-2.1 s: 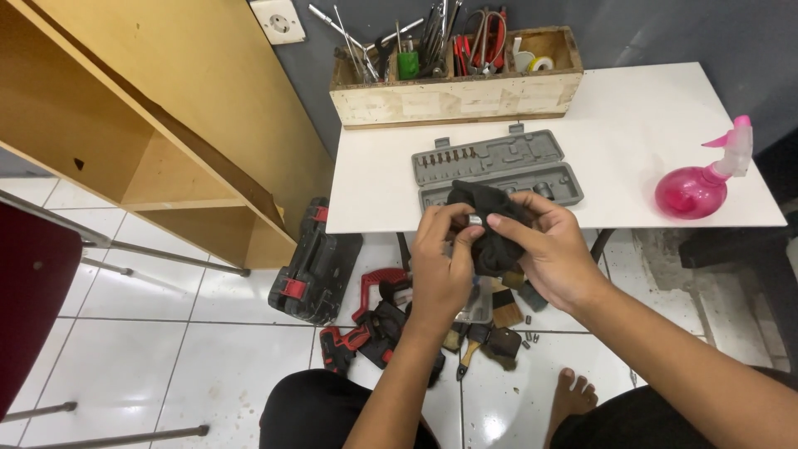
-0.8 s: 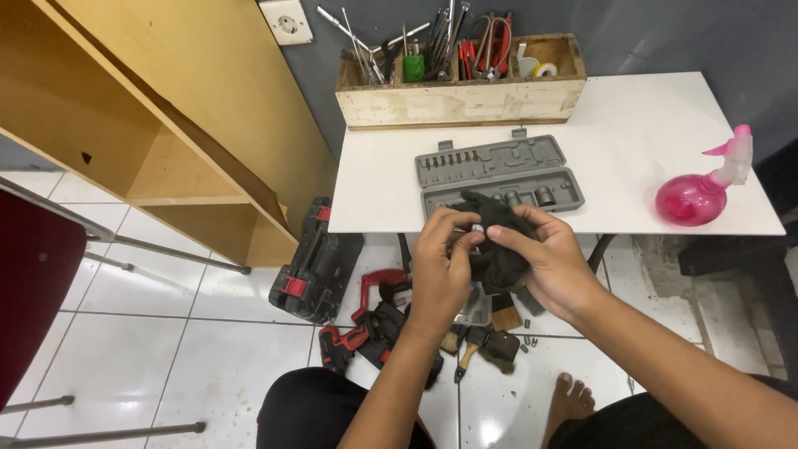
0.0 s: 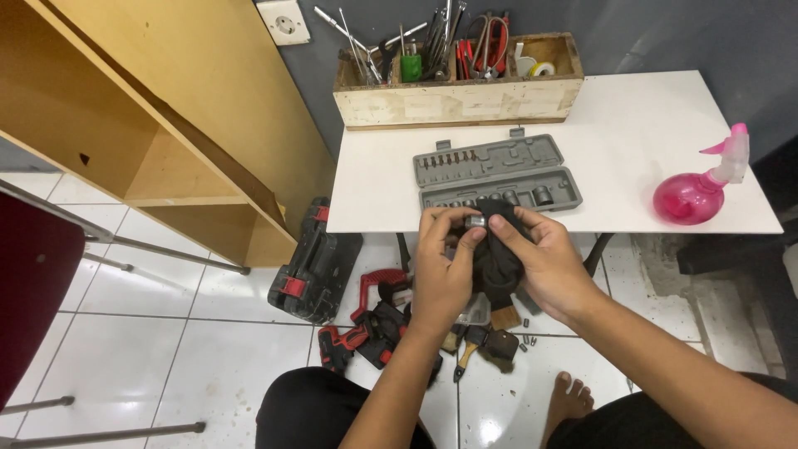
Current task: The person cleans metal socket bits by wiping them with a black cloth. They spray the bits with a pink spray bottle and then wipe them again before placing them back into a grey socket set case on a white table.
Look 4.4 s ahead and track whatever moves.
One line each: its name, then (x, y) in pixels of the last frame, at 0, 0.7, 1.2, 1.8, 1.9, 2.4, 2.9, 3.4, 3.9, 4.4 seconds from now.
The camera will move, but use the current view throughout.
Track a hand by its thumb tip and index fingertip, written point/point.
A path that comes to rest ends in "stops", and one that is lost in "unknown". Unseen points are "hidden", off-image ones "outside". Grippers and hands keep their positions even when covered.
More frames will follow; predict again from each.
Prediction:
black cloth: (497, 249) (476, 199) (456, 213) (474, 221) (482, 222) (493, 221) (489, 253) (487, 218) (496, 245) (488, 249)
metal socket bit: (475, 221) (453, 216) hidden hidden hidden (477, 221) (475, 222) (474, 223) (472, 224) (461, 224)
left hand: (480, 220)/(479, 215) (459, 217)/(460, 211) (446, 216)/(458, 212) (461, 216)/(474, 211) (456, 214)/(473, 208) (480, 222)/(474, 211) (479, 223)/(485, 215) (479, 220)/(475, 219) (476, 224)/(473, 207) (475, 225)/(454, 203)
right hand: (486, 219)/(481, 218) (473, 244)/(460, 218) (472, 249)/(453, 227) (474, 243)/(463, 221) (477, 239)/(475, 215) (492, 227)/(502, 217) (485, 226)/(486, 222) (482, 248)/(494, 230) (490, 226)/(485, 214) (477, 232)/(482, 220)

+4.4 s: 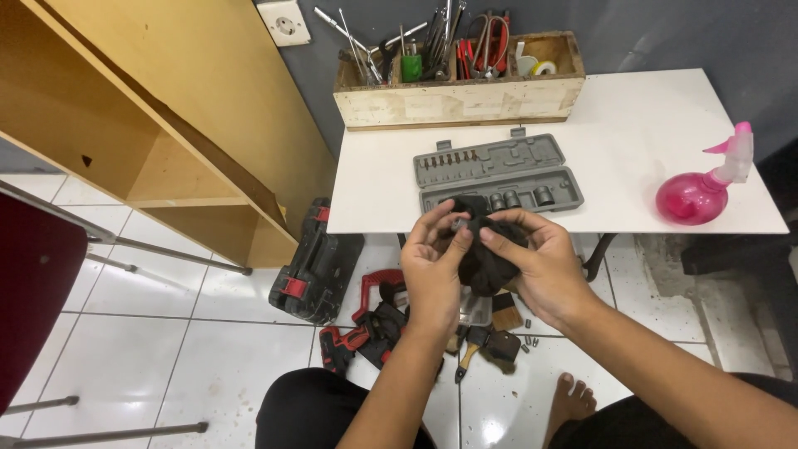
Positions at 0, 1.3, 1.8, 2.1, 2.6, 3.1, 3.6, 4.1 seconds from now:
black cloth: (487, 249) (477, 251) (482, 223) (478, 230) (489, 237) (495, 226) (482, 229) (488, 240)
metal socket bit: (460, 224) (439, 213) hidden hidden hidden hidden hidden (460, 229)
left hand: (474, 226)/(454, 203) (444, 216)/(443, 202) (485, 228)/(475, 208) (485, 229)/(480, 210) (497, 228)/(496, 215) (472, 234)/(484, 229) (467, 229)/(478, 225) (470, 228)/(468, 216)
right hand: (477, 232)/(482, 220) (482, 241)/(476, 222) (505, 239)/(496, 206) (499, 259)/(477, 213) (485, 274)/(484, 214) (491, 244)/(488, 203) (492, 239)/(482, 212) (492, 226)/(484, 211)

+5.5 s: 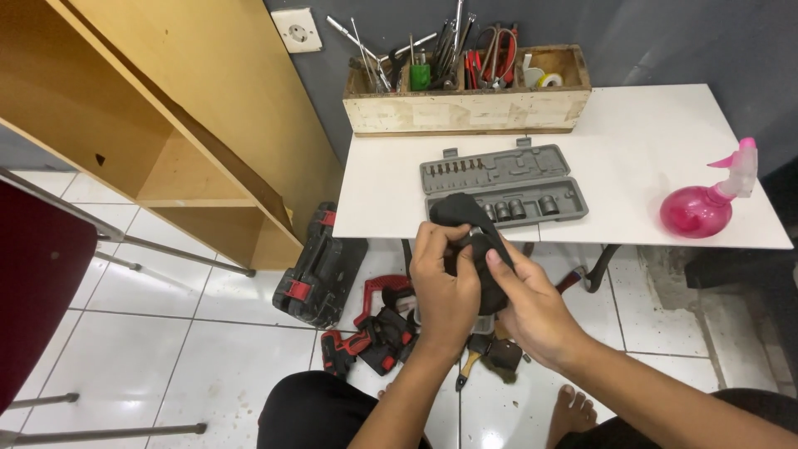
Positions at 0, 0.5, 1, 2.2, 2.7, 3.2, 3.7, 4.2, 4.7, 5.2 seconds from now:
black cloth: (478, 243) (487, 254) (489, 259) (502, 256) (482, 241) (491, 243) (492, 241) (489, 242) (480, 238) (477, 237)
metal socket bit: (474, 231) (480, 235) (457, 222) (471, 238) hidden hidden hidden hidden hidden hidden
left hand: (467, 244)/(475, 236) (469, 247)/(482, 230) (468, 222)/(472, 211) (488, 240)/(481, 228) (474, 238)/(479, 228) (484, 248)/(481, 234) (483, 246)/(479, 237) (482, 237)/(480, 230) (465, 234)/(466, 232) (477, 235)/(474, 225)
right hand: (493, 253)/(469, 223) (489, 237)/(466, 231) (493, 230)/(484, 224) (484, 245)/(493, 242) (496, 252)/(491, 255) (497, 269)/(488, 240) (497, 265)/(492, 236) (492, 246)/(483, 235) (473, 256)/(478, 249) (483, 248)/(474, 236)

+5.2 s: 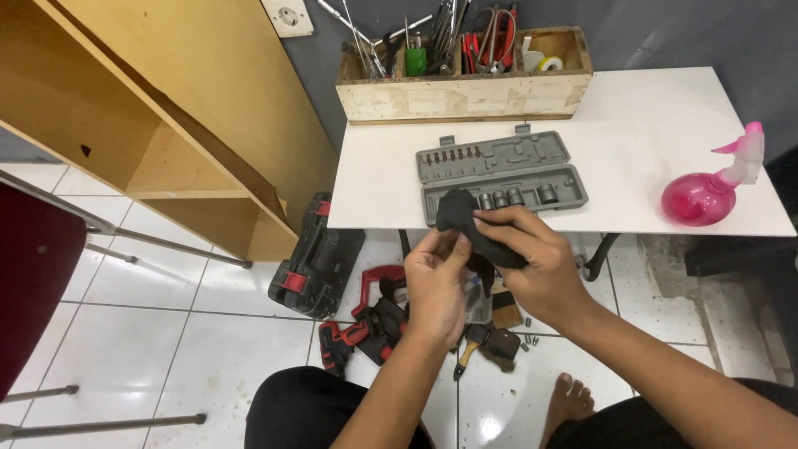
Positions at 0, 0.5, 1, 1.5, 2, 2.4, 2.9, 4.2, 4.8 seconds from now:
black cloth: (474, 227) (477, 246) (485, 248) (483, 252) (479, 243) (481, 241) (484, 248) (495, 247) (491, 253)
left hand: (474, 225)/(472, 215) (458, 230)/(452, 210) (472, 236)/(471, 225) (468, 243)/(473, 237) (464, 238)/(469, 226) (472, 238)/(476, 217) (473, 232)/(473, 222) (473, 232)/(477, 222) (472, 234)/(470, 217)
right hand: (480, 238)/(471, 227) (479, 230)/(468, 222) (486, 237)/(464, 248) (487, 239)/(467, 261) (484, 253)/(455, 256) (491, 231)/(469, 234) (476, 235)/(480, 222) (484, 226)/(482, 221) (476, 237)/(483, 235)

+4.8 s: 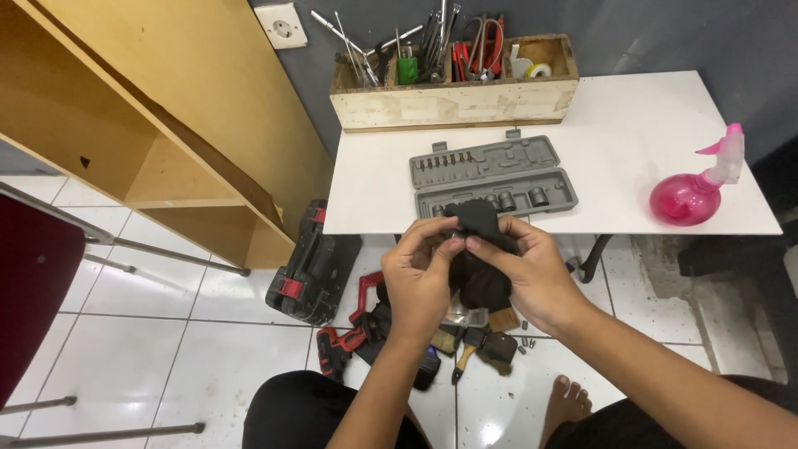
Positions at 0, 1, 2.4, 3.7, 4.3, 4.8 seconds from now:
black cloth: (481, 254) (483, 269) (483, 271) (487, 260) (505, 216) (467, 249)
metal socket bit: (458, 233) (461, 241) (464, 241) (464, 237) (432, 225) hidden
left hand: (462, 236)/(460, 220) (473, 244)/(461, 218) (467, 243)/(474, 224) (486, 246)/(471, 207) (445, 227)/(428, 198) (453, 242)/(457, 217)
right hand: (466, 240)/(473, 238) (476, 227)/(468, 224) (476, 231)/(470, 227) (481, 229)/(477, 216) (501, 212)/(508, 199) (475, 260)/(468, 234)

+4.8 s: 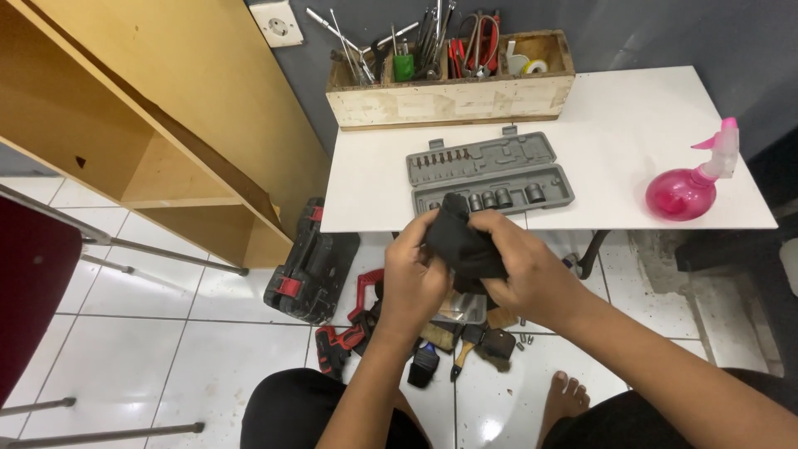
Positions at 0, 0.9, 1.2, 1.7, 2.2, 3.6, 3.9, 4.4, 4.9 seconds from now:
black cloth: (465, 244) (489, 263) (557, 200) (588, 177) (600, 179) stops
metal socket bit: hidden hidden (446, 238) (462, 238) (452, 233) (477, 234) (475, 236) (475, 233) (473, 255)
left hand: (451, 238)/(455, 213) (460, 252)/(465, 213) (466, 245)/(465, 216) (459, 236)/(464, 215) (444, 228)/(450, 201) (472, 232)/(470, 214) (473, 233)/(474, 214) (473, 227)/(473, 203) (471, 249)/(473, 243)
right hand: (473, 256)/(466, 230) (481, 244)/(475, 222) (543, 177)/(546, 160) (589, 194)/(600, 172) (531, 200)/(525, 174) (483, 248)/(472, 222) (478, 249)/(466, 222) (475, 246)/(467, 221) (475, 270)/(460, 245)

